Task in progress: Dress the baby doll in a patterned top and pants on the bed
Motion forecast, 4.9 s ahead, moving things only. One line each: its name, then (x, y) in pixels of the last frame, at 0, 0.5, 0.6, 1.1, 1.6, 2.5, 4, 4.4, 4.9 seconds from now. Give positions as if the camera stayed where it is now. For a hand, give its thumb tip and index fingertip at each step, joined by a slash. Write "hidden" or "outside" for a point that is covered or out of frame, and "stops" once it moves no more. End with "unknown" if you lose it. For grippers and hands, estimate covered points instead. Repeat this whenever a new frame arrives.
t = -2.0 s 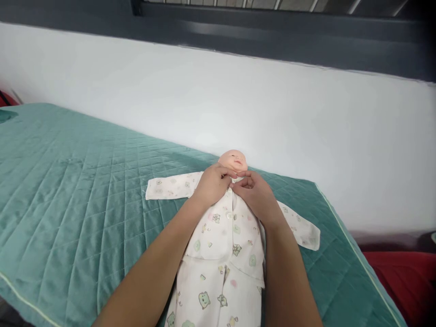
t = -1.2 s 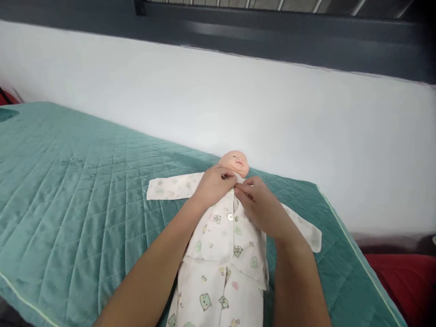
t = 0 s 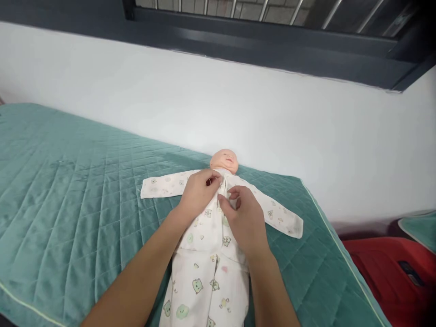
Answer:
left hand: (220, 178)/(223, 183) (225, 188)/(225, 192) (224, 188)/(224, 191) (225, 188)/(225, 191) (224, 188)/(228, 187) (231, 188)/(233, 173) (219, 178)/(222, 179) (222, 200)/(218, 203) (222, 213)/(220, 213)
right hand: (223, 195)/(229, 194) (231, 194)/(230, 197) (230, 193)/(230, 197) (227, 191)/(227, 190) (220, 197)/(226, 188) (242, 187)/(238, 187) (234, 194)/(240, 209) (223, 210)/(236, 222) (231, 204)/(236, 218)

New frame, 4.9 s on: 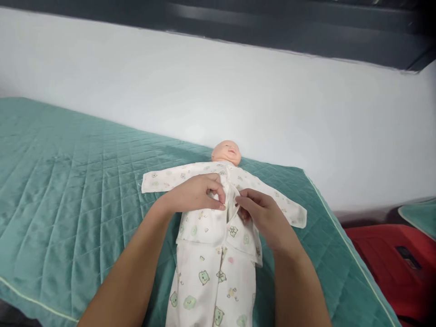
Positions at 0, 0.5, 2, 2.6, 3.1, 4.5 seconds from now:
left hand: (227, 206)/(225, 206) (230, 205)/(227, 205) (218, 203)/(225, 203) (227, 204)/(228, 200) (217, 203)/(227, 199) (215, 202)/(223, 196)
right hand: (236, 196)/(241, 211) (241, 188)/(244, 204) (236, 189)/(234, 205) (235, 190)/(235, 205) (234, 190)/(233, 205) (231, 193)/(230, 204)

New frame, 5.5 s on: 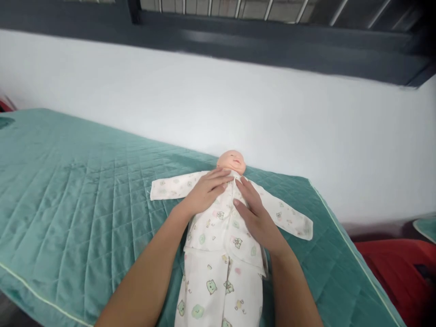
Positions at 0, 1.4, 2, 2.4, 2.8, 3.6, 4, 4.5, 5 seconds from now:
white patterned baby pants: (221, 291) (221, 291) (221, 291) (221, 291) (221, 291) (221, 291) (214, 290) (214, 308) (214, 311)
white garment with teal prints: hidden hidden hidden hidden outside (354, 321) stops

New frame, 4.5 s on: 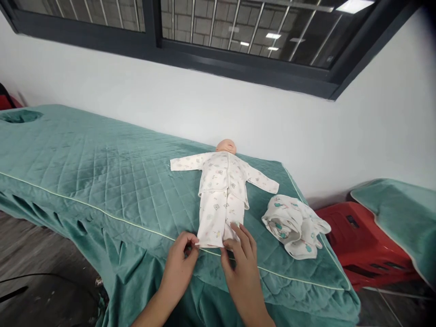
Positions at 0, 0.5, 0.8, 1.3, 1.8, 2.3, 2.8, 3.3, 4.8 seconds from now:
left hand: (197, 243)/(200, 245) (216, 250)/(227, 238) (220, 242)/(228, 238) (220, 237)/(227, 236) (222, 249)/(229, 246) (209, 222)/(214, 221) (209, 166)/(210, 170) (214, 158)/(213, 161) (228, 149)/(235, 147)
right hand: (226, 248)/(223, 246) (237, 252)/(241, 235) (238, 248)/(237, 246) (237, 249)/(235, 248) (241, 251)/(241, 251) (261, 250)/(249, 243) (247, 179)/(245, 183) (244, 168)/(242, 173) (232, 153)/(229, 150)

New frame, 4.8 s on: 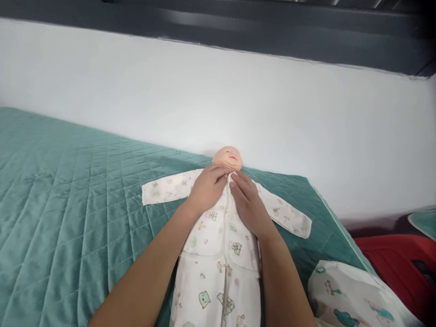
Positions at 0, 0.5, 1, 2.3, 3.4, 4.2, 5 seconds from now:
white patterned baby top: (222, 223) (222, 227) (222, 226) (226, 233) (225, 233) (266, 211) (188, 199)
left hand: (225, 174)/(238, 171) (231, 183)/(235, 190) (228, 185)/(236, 189) (227, 220)/(230, 218) (225, 218)/(224, 216) (161, 182)/(163, 172) (177, 178)/(181, 173)
right hand: (232, 183)/(227, 174) (235, 202)/(237, 187) (237, 201)/(232, 192) (234, 216)/(237, 190) (239, 213)/(241, 210) (278, 204)/(281, 198) (254, 204)/(256, 186)

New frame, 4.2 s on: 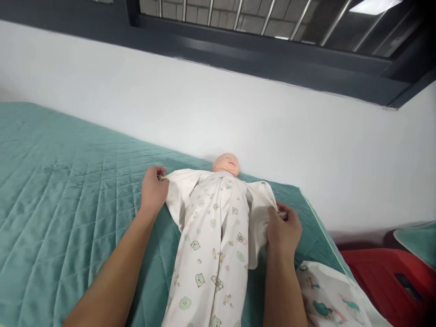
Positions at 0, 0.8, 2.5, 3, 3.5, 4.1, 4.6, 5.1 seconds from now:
white patterned baby top: (256, 211) (190, 196) (256, 219) (183, 201) (184, 205) (185, 205) (189, 205) (186, 207)
baby doll: (226, 164) (226, 164) (226, 164) (226, 164) (225, 164) (231, 166) (235, 167) (227, 166)
left hand: (166, 180)/(168, 172) (181, 178)/(184, 174) (175, 178)/(174, 175) (175, 178)/(175, 175) (177, 177)/(176, 174) (171, 180)/(175, 171) (169, 183)/(173, 178) (174, 184)/(175, 171)
right hand: (268, 207)/(271, 202) (248, 206)/(250, 190) (269, 199)/(272, 199) (227, 180)/(228, 172) (183, 185)/(183, 180) (191, 182)/(192, 177) (197, 179)/(198, 174) (187, 183)/(189, 178)

